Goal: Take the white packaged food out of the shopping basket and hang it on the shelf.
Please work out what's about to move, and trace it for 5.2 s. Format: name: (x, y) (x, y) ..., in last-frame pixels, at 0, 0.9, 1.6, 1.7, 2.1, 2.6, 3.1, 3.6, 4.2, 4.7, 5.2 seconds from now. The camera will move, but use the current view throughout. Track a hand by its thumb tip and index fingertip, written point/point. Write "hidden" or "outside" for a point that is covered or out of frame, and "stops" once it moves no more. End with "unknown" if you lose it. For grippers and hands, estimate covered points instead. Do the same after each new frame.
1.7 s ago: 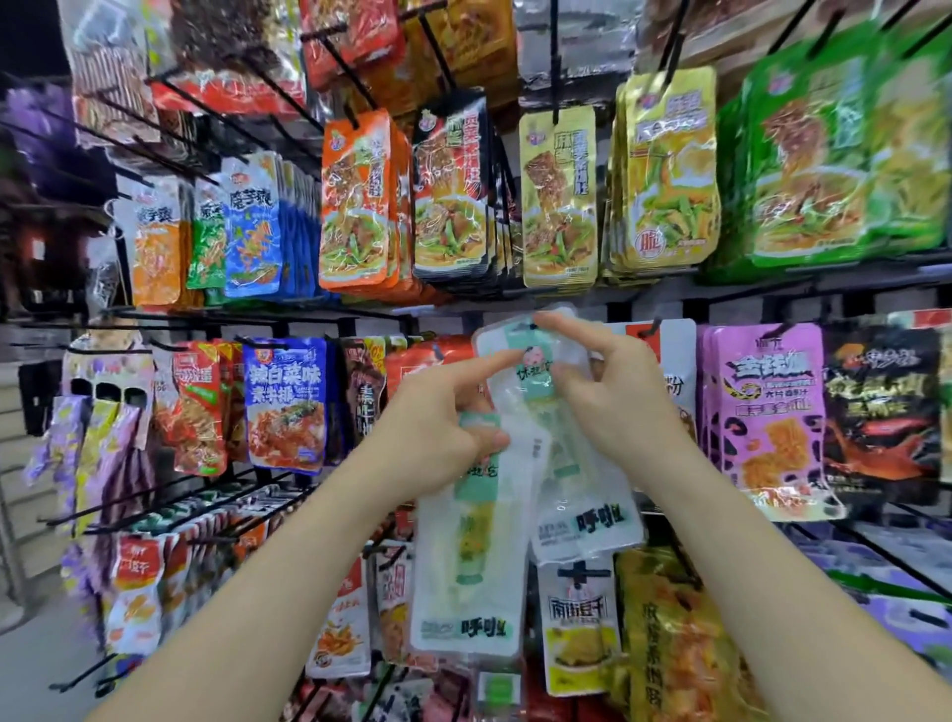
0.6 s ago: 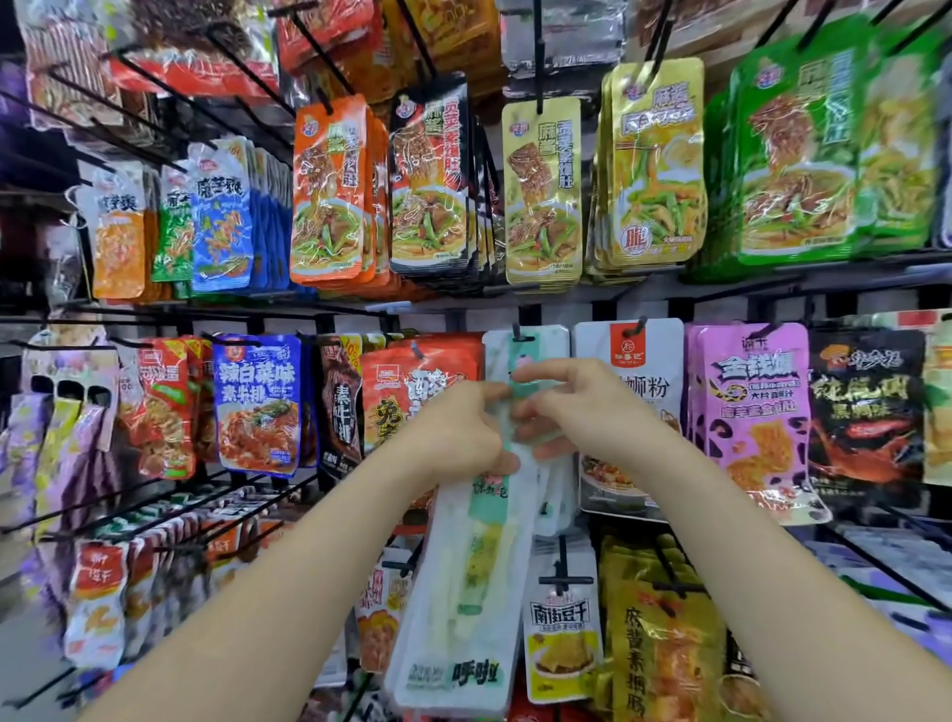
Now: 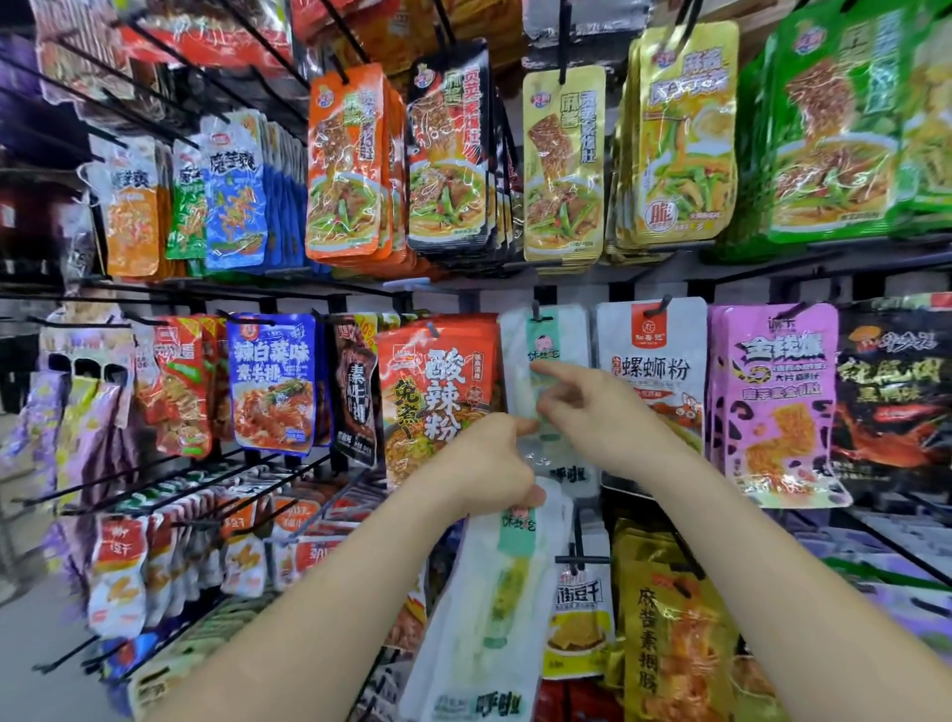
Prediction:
white snack packet with green label: hidden (538, 511) (552, 403) (557, 401) (555, 387) (515, 430) (528, 515) (556, 401) (554, 400) (551, 414) (558, 413)
white snack packet with green label: (494, 603) (431, 571) (494, 481) (494, 489) (433, 606) (393, 585) (347, 581) (478, 478) (461, 497) (454, 522) (485, 525)
left hand: (545, 491)/(537, 415) (416, 444)/(417, 429) (519, 353)/(536, 278) (518, 349)/(521, 270) (488, 486)/(495, 423) (416, 454)/(407, 449) (489, 394)/(481, 385) (497, 320)/(517, 279) (505, 348)/(523, 270) (516, 374)/(529, 294) (518, 391)/(547, 308)
right hand: (544, 397)/(529, 356) (562, 406)/(558, 384) (560, 301)/(544, 272) (560, 302)/(545, 271) (611, 317)/(625, 284) (624, 433)/(633, 378) (515, 418)/(508, 464) (568, 307)/(551, 322) (565, 296)/(545, 314) (562, 320)/(559, 347) (568, 350)/(542, 327)

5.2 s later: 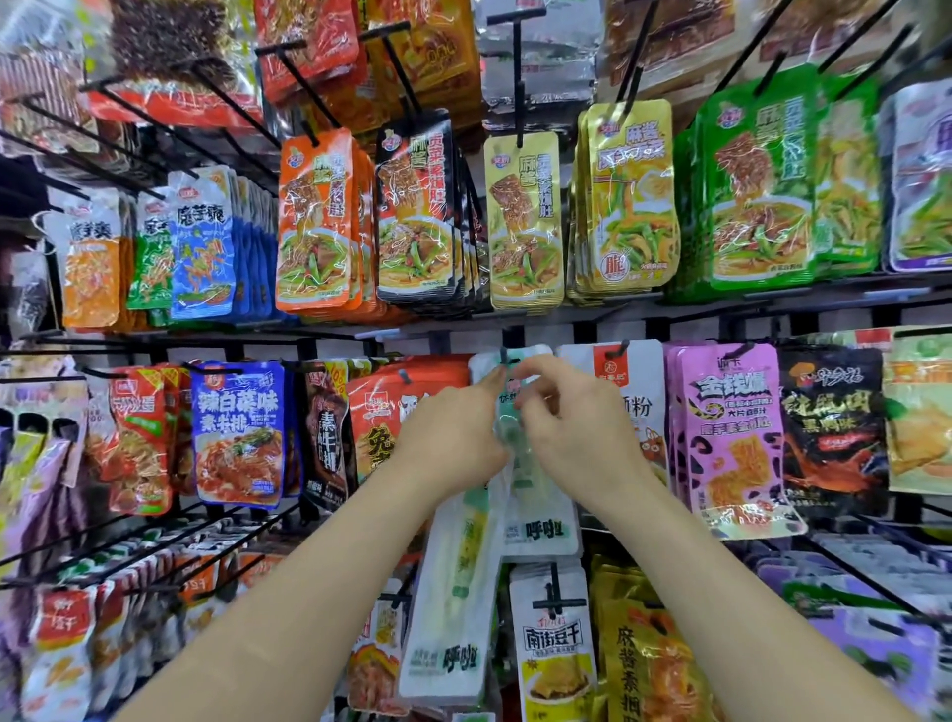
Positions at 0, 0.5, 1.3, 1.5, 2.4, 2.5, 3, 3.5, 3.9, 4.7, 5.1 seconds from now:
white snack packet with green label: (461, 573) (455, 546) (513, 466) (514, 469) (521, 456) (523, 454) (514, 447) stops
left hand: (490, 433)/(515, 351) (482, 427)/(481, 409) (466, 358)/(487, 336) (466, 373)/(481, 344) (507, 539)/(497, 437) (530, 539)/(503, 427) (511, 487)/(502, 393) (489, 538)/(490, 455) (415, 552)/(432, 517) unknown
right hand: (536, 393)/(511, 371) (504, 420)/(486, 408) (538, 345)/(517, 339) (530, 360)/(508, 341) (548, 425)/(532, 356) (546, 441)/(524, 378) (523, 464)/(513, 384) (546, 459)/(551, 400) (575, 490)/(556, 443) unknown

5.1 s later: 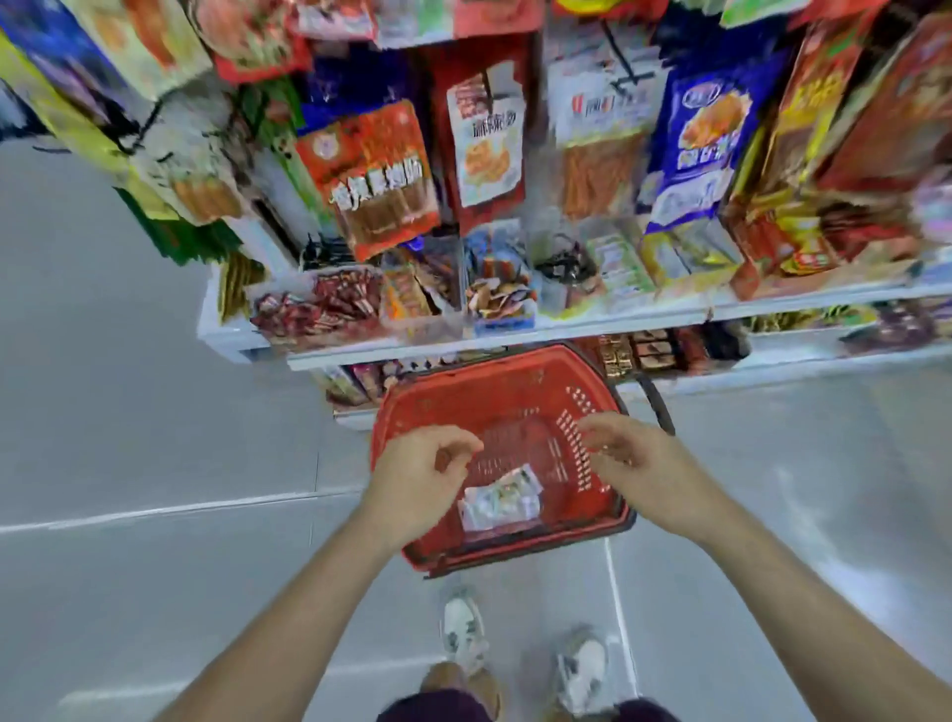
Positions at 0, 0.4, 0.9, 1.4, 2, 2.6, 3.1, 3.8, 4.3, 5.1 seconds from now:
white snack packet with green label: (503, 494) (503, 494) (507, 496) (495, 478) (513, 442) (539, 264) hidden hidden hidden hidden
white snack packet with green label: (500, 514) (500, 514) (500, 514) (485, 476) (455, 461) hidden hidden hidden hidden hidden
left hand: (460, 459)/(483, 452) (472, 476)/(480, 476) (485, 511)/(475, 495) (478, 447)/(482, 442) (433, 415)/(432, 421) (226, 172)/(157, 134) unknown
right hand: (590, 463)/(571, 434) (517, 458)/(510, 443) (521, 458)/(513, 454) (517, 460)/(509, 448) (553, 420)/(553, 417) (668, 152)/(676, 128) unknown

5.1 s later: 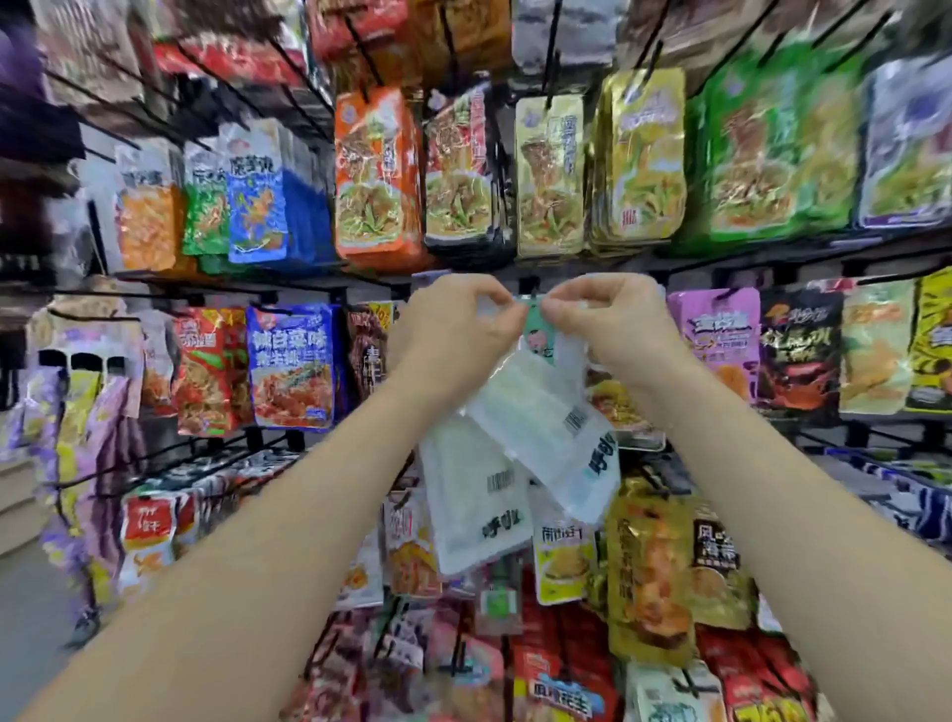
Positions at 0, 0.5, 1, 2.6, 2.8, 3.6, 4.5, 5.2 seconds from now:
white snack packet with green label: (473, 479) (529, 427) (533, 479) hidden (495, 523) (589, 474) (590, 348) (558, 359)
white snack packet with green label: (543, 429) (550, 397) (557, 468) hidden (426, 565) (446, 537) (476, 471) (476, 488)
left hand: (523, 300)/(519, 312) (518, 288)/(509, 291) (541, 359)/(536, 322) unknown
right hand: (537, 303)/(542, 303) (536, 287)/(538, 289) (557, 305)/(544, 273) unknown

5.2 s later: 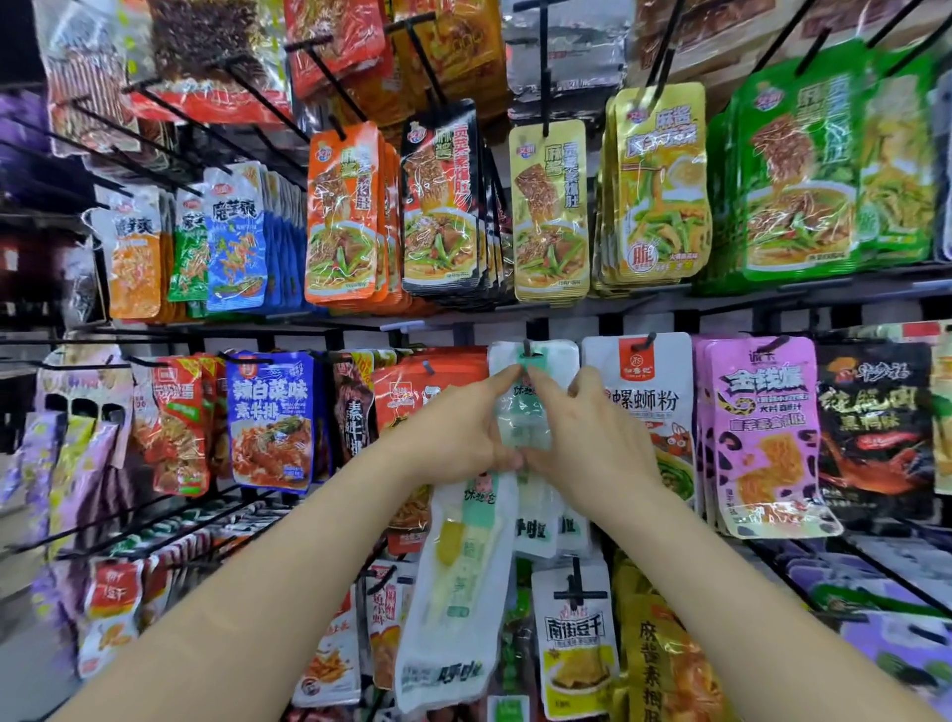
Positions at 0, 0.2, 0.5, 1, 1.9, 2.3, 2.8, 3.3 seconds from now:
white snack packet with green label: (457, 581) (456, 574) (449, 569) (483, 561) (537, 458) (540, 454) (534, 448) (532, 446)
left hand: (527, 462)/(525, 358) (513, 465)/(521, 435) (459, 441)/(472, 427) (463, 433)/(461, 422) (512, 346)/(521, 334) (527, 401)/(515, 339) (540, 503)/(511, 404) (534, 526)/(511, 433)
right hand: (512, 443)/(530, 354) (532, 440)/(530, 360) (472, 466)/(460, 458) (490, 492)/(482, 459) (552, 353)/(535, 332) (550, 358)/(540, 329) (548, 462)/(586, 390) (554, 513)/(578, 412)

